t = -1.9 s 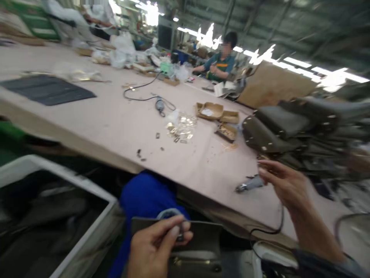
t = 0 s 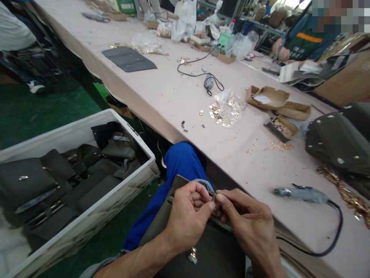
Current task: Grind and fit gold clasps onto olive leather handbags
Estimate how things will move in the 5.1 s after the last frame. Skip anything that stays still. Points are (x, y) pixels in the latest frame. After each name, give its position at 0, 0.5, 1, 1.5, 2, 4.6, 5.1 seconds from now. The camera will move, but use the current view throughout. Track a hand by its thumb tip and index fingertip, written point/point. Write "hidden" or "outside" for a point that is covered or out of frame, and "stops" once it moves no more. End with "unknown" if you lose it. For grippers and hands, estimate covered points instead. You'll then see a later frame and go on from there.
gold clasp: (214, 198) (213, 199) (213, 203) (218, 200) (220, 192) hidden hidden
olive leather handbag: (205, 247) (203, 244) (203, 247) (208, 255) (210, 254) hidden hidden
left hand: (219, 203)/(209, 201) (219, 203)/(215, 201) (216, 196)/(215, 207) (212, 195)/(214, 194) (217, 196)/(222, 202) unknown
right hand: (219, 198)/(216, 193) (218, 199)/(215, 196) (226, 207)/(213, 194) (223, 201)/(217, 210) (220, 197)/(223, 212) unknown

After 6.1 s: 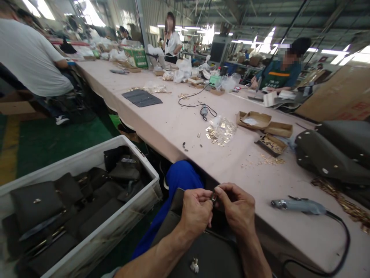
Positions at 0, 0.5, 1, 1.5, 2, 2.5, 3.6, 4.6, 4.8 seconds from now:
gold clasp: (214, 198) (215, 198) (213, 195) (210, 194) (204, 184) (200, 182) (198, 182) (202, 182) (201, 183)
small gold backing plate: hidden hidden hidden hidden hidden (218, 141) (218, 152) (204, 182) (203, 184)
olive leather handbag: (205, 249) (207, 250) (205, 242) (175, 213) (196, 223) (191, 201) (191, 210) (192, 229) (192, 230)
left hand: (217, 199)/(219, 200) (222, 202)/(217, 200) (217, 195)/(219, 199) (214, 194)/(217, 205) (207, 184)/(208, 190) (202, 182)/(202, 190) (198, 183)/(201, 189) (203, 185)/(211, 190) (202, 186)/(209, 191)
right hand: (216, 188)/(217, 190) (217, 189)/(217, 191) (215, 190)/(215, 195) (209, 184)/(209, 194) (209, 176)/(208, 188) (221, 142)/(219, 141) (217, 153)/(216, 152) (204, 176)/(203, 176) (203, 177)/(202, 177)

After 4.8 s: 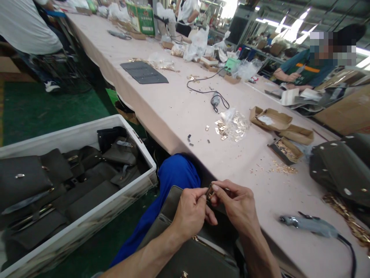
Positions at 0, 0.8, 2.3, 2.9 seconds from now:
gold clasp: (209, 192) (208, 195) (207, 196) (209, 201)
small gold backing plate: (212, 194) (209, 198) (208, 196) (210, 201)
left hand: (210, 195)/(218, 202) (209, 196)/(219, 202) (209, 198)/(213, 208) (213, 203)/(218, 212)
right hand: (214, 186)/(211, 184) (210, 187)/(209, 185) (211, 194)/(204, 186) (214, 201)/(208, 198)

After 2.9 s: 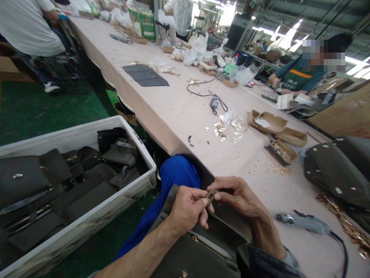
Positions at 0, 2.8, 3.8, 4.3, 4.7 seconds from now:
grey electric screwdriver: (305, 222) hidden (325, 223) (327, 224) (329, 224)

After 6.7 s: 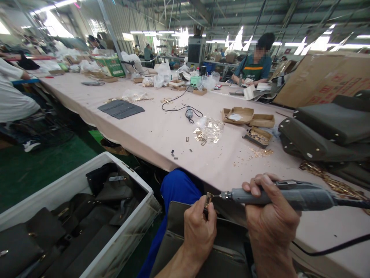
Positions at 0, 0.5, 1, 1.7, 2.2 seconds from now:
grey electric screwdriver: (280, 195) (280, 196) (276, 195) (266, 194) (258, 195)
olive leather handbag: (208, 249) (206, 251) (206, 252) (205, 254) (203, 256)
left hand: (209, 203)/(214, 204) (209, 206)/(213, 204) (209, 204)/(215, 206) (208, 206)/(214, 212) (208, 210)/(214, 213)
right hand: (261, 178)/(270, 179) (260, 177)/(270, 179) (257, 176)/(265, 178) (242, 175)/(251, 177) (223, 178)/(233, 177)

